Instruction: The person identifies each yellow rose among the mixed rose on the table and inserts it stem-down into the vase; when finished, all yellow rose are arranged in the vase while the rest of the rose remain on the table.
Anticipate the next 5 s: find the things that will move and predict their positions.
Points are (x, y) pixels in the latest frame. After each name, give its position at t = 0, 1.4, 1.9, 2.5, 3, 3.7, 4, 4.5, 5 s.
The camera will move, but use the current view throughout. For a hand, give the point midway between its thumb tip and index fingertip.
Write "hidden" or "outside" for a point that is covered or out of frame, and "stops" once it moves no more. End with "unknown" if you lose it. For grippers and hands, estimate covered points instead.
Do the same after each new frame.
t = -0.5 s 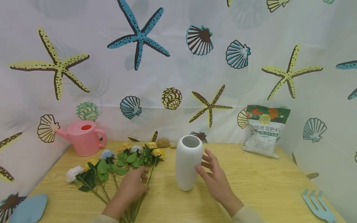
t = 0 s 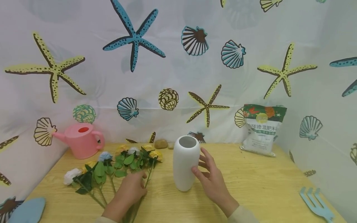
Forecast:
yellow rose: (151, 171) (122, 119) (120, 100) (151, 109) (164, 114) (191, 133) (188, 133) (180, 131) (180, 131)
left hand: (144, 180) (136, 127) (139, 111) (162, 120) (172, 126) (175, 132) (174, 133) (146, 138) (139, 166)

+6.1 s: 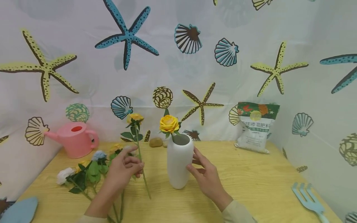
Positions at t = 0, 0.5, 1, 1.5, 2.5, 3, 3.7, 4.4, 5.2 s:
yellow rose: (138, 142) (121, 117) (119, 105) (136, 108) (156, 125) (174, 130) stops
yellow rose: (115, 152) (115, 152) (115, 152) (115, 152) (115, 152) (115, 152) (115, 157) (114, 160) (122, 138)
left hand: (139, 151) (134, 128) (138, 119) (154, 125) (163, 133) (162, 131) (131, 145) (120, 170) (125, 145)

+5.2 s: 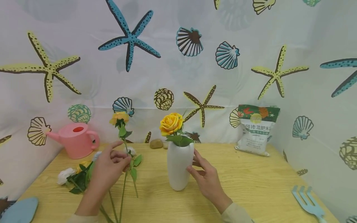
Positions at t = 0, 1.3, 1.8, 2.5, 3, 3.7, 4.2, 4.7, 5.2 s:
yellow rose: (124, 139) (143, 96) (153, 103) (150, 109) (161, 110) (165, 121) stops
left hand: (126, 145) (152, 113) (158, 118) (150, 118) (160, 123) (165, 137) (140, 139) (90, 147) (87, 169)

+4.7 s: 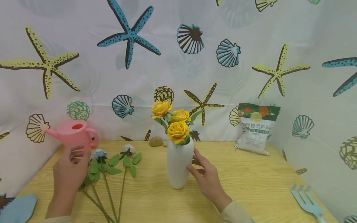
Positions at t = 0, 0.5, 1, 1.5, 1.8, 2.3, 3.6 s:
yellow rose: (91, 180) (91, 180) (91, 178) (87, 164) (101, 133) (108, 101) hidden
left hand: (89, 144) (86, 166) (93, 172) (88, 156) (105, 135) (115, 106) unknown

